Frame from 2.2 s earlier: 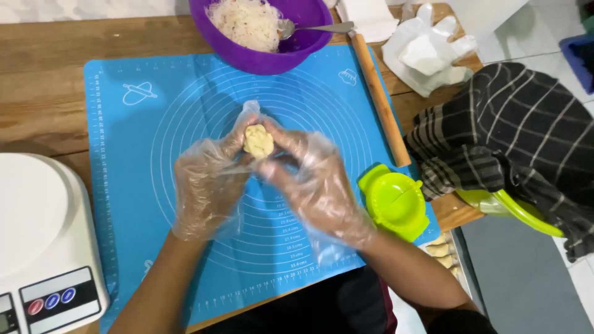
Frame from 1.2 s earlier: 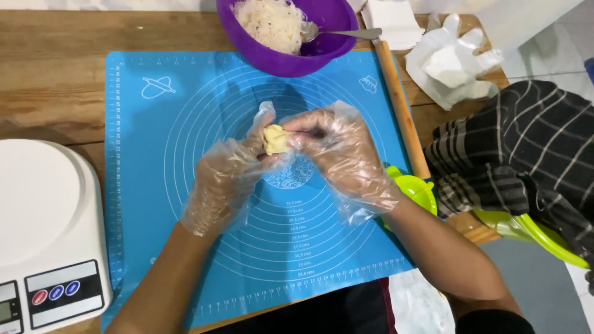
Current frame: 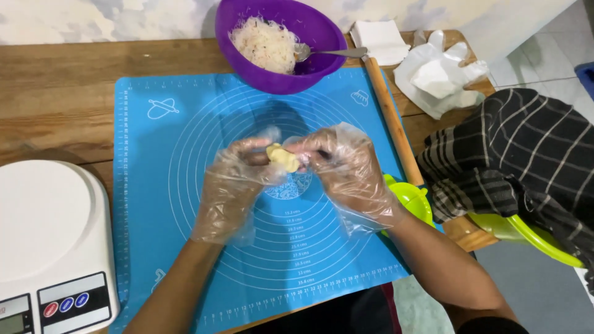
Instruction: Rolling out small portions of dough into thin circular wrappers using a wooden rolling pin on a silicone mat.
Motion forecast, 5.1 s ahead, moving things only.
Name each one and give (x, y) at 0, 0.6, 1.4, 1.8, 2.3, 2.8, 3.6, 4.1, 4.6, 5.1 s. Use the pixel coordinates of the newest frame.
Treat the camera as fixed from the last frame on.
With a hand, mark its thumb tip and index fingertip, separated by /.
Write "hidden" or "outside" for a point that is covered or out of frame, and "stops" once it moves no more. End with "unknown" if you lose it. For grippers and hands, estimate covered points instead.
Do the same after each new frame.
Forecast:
small yellow dough ball: (282, 158) (288, 162) (281, 160) (281, 162) (270, 154) (285, 166) (283, 157) (283, 169) (274, 159) (285, 166)
left hand: (293, 170)/(277, 137) (291, 181)/(274, 142) (264, 179)/(250, 180) (288, 170)/(282, 144) (272, 166)/(260, 153) (296, 180)/(283, 154) (280, 170)/(270, 153) (283, 172)/(273, 151) (273, 171)/(260, 164) (293, 182)/(286, 139)
right hand: (296, 155)/(285, 151) (297, 160)/(297, 148) (288, 164)/(287, 147) (291, 156)/(285, 149) (279, 170)/(274, 150) (297, 149)/(296, 139) (277, 163)/(283, 142) (288, 155)/(281, 131) (275, 171)/(276, 147) (291, 155)/(296, 145)

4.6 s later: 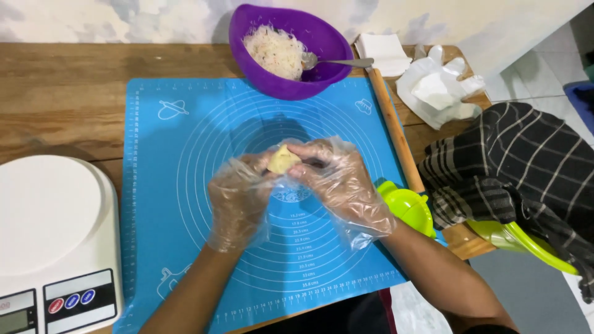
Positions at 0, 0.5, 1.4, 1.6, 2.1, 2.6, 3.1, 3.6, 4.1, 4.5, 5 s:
small yellow dough ball: (283, 160) (295, 167) (300, 169) (287, 159) (298, 163) (287, 156) (301, 168) (290, 158) (293, 161) (288, 160) (293, 155)
left hand: (281, 172)/(267, 165) (301, 183)/(296, 141) (274, 177)/(291, 168) (283, 165)/(273, 154) (290, 174)/(291, 152) (275, 172)/(269, 162) (297, 175)/(286, 166) (289, 163)/(279, 155) (300, 177)/(284, 143) (294, 172)/(286, 159) (302, 166)/(294, 157)
right hand: (286, 170)/(288, 147) (301, 155)/(306, 146) (302, 149)/(300, 148) (299, 154)/(289, 150) (306, 156)/(305, 151) (293, 165)/(296, 145) (307, 152)/(305, 145) (294, 163)/(297, 148) (301, 160)/(296, 153) (306, 153)/(293, 152) (294, 157)/(294, 142)

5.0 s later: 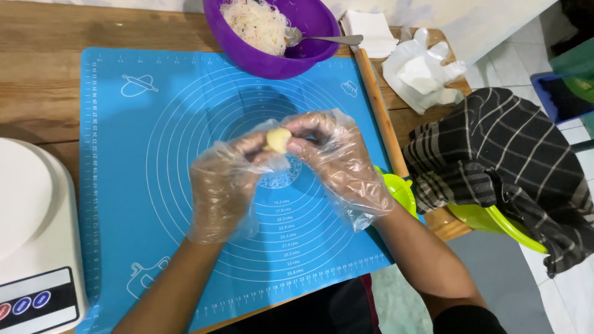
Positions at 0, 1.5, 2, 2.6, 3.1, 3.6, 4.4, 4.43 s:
small yellow dough ball: (278, 140) (272, 144) (277, 148) (286, 139) (278, 145) (273, 149) (287, 148) (287, 148)
left hand: (287, 152)/(279, 142) (273, 144)/(262, 134) (262, 153)/(250, 140) (287, 156)/(276, 142) (277, 155)/(277, 147) (282, 154)/(271, 141) (286, 171)/(275, 122) (287, 171)/(276, 122)
right hand: (279, 142)/(278, 125) (263, 159)/(271, 127) (267, 159)/(266, 132) (274, 150)/(292, 122) (269, 159)/(275, 131) (273, 148)/(280, 138) (287, 135)/(287, 128) (288, 133)/(288, 129)

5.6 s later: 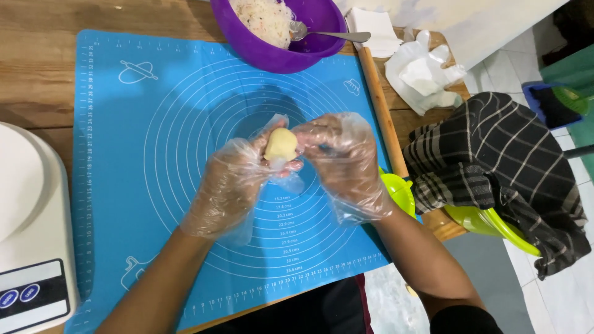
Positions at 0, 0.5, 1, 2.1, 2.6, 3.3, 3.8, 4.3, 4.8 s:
small yellow dough ball: (281, 146) (281, 144) (277, 140) (281, 141) (290, 138) (286, 133) (276, 146) (283, 144) (286, 148)
left hand: (296, 171)/(289, 151) (284, 156)/(278, 132) (281, 156)/(279, 137) (281, 157)/(273, 118) (280, 145)/(281, 117) (282, 146)/(279, 121) (268, 136)/(255, 126) (271, 146)/(270, 134) (284, 148)/(288, 157)
right hand: (289, 148)/(294, 136) (286, 146)/(290, 141) (291, 139)/(288, 139) (289, 143)/(287, 148) (292, 139)/(294, 119) (287, 142)/(291, 120) (271, 155)/(276, 124) (270, 158)/(280, 129) (265, 168)/(279, 135)

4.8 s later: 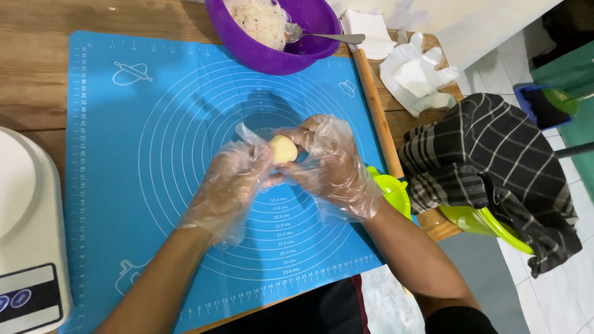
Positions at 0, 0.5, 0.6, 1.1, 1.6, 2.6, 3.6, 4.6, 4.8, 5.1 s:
small yellow dough ball: (282, 149) (274, 144) (267, 138) (283, 153) (276, 148) (271, 145) (261, 130) (269, 136) (275, 146) (282, 144)
left hand: (280, 149)/(284, 158) (283, 149)/(269, 146) (275, 145)/(264, 144) (270, 153)/(268, 152) (263, 151)/(260, 142) (241, 123)/(258, 128) (257, 140)/(257, 126) (276, 138)/(266, 124) (264, 133)/(255, 119) (278, 141)/(276, 130)
right hand: (262, 169)/(275, 136) (268, 154)/(272, 127) (274, 157)/(276, 116) (261, 163)/(267, 137) (271, 162)/(280, 129) (272, 141)/(281, 125) (263, 150)/(269, 122) (281, 142)/(277, 115) (276, 152)/(278, 130) (284, 146)/(287, 130)

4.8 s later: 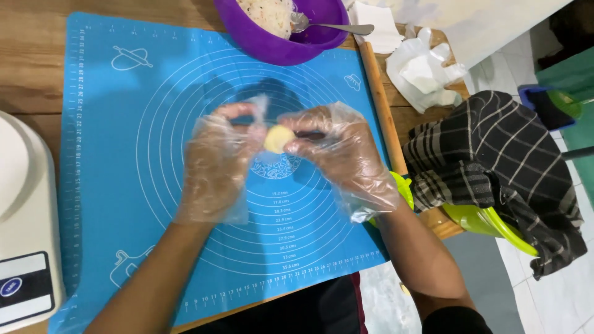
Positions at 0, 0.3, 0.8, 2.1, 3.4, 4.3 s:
small yellow dough ball: (278, 139) (286, 137) (276, 152) (276, 153) (282, 139) (282, 132)
left hand: (267, 124)/(258, 111) (281, 133)/(280, 122) (258, 129)/(264, 102) (269, 124)/(273, 133) (281, 139)/(275, 111) (288, 145)/(282, 109)
right hand: (279, 145)/(282, 122) (287, 139)/(291, 122) (270, 168)/(278, 135) (274, 162)/(275, 141) (291, 120)/(290, 120) (285, 141)/(289, 126)

